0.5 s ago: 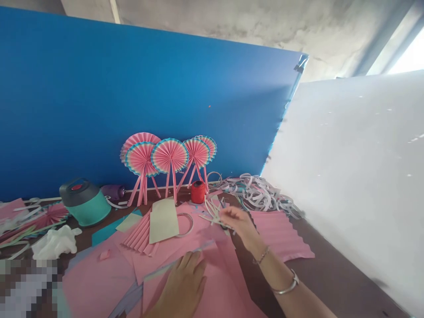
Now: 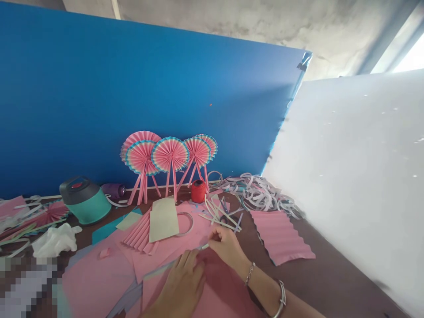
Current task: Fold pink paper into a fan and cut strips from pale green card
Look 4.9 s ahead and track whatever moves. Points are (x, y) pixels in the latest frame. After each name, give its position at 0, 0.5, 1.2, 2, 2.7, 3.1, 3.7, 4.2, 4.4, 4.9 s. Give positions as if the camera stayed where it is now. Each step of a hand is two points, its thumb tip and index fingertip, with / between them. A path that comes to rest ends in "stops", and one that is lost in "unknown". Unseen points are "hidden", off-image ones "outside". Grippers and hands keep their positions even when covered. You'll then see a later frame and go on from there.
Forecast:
left hand: (199, 274)/(207, 268) (200, 273)/(208, 266) (199, 274)/(206, 265) (200, 275)/(207, 267) (201, 274)/(208, 267) (201, 274)/(208, 266) (201, 272)/(209, 263) (201, 275)/(205, 263) (197, 273)/(204, 258) (190, 250)/(194, 245)
right hand: (214, 243)/(209, 242) (214, 244)/(210, 243) (214, 244)/(210, 242) (213, 243)/(209, 242) (215, 245)/(209, 246) (214, 244)/(209, 247) (212, 238)/(217, 237) (211, 238)/(211, 242) (210, 241)/(210, 242) (217, 225)/(213, 228)

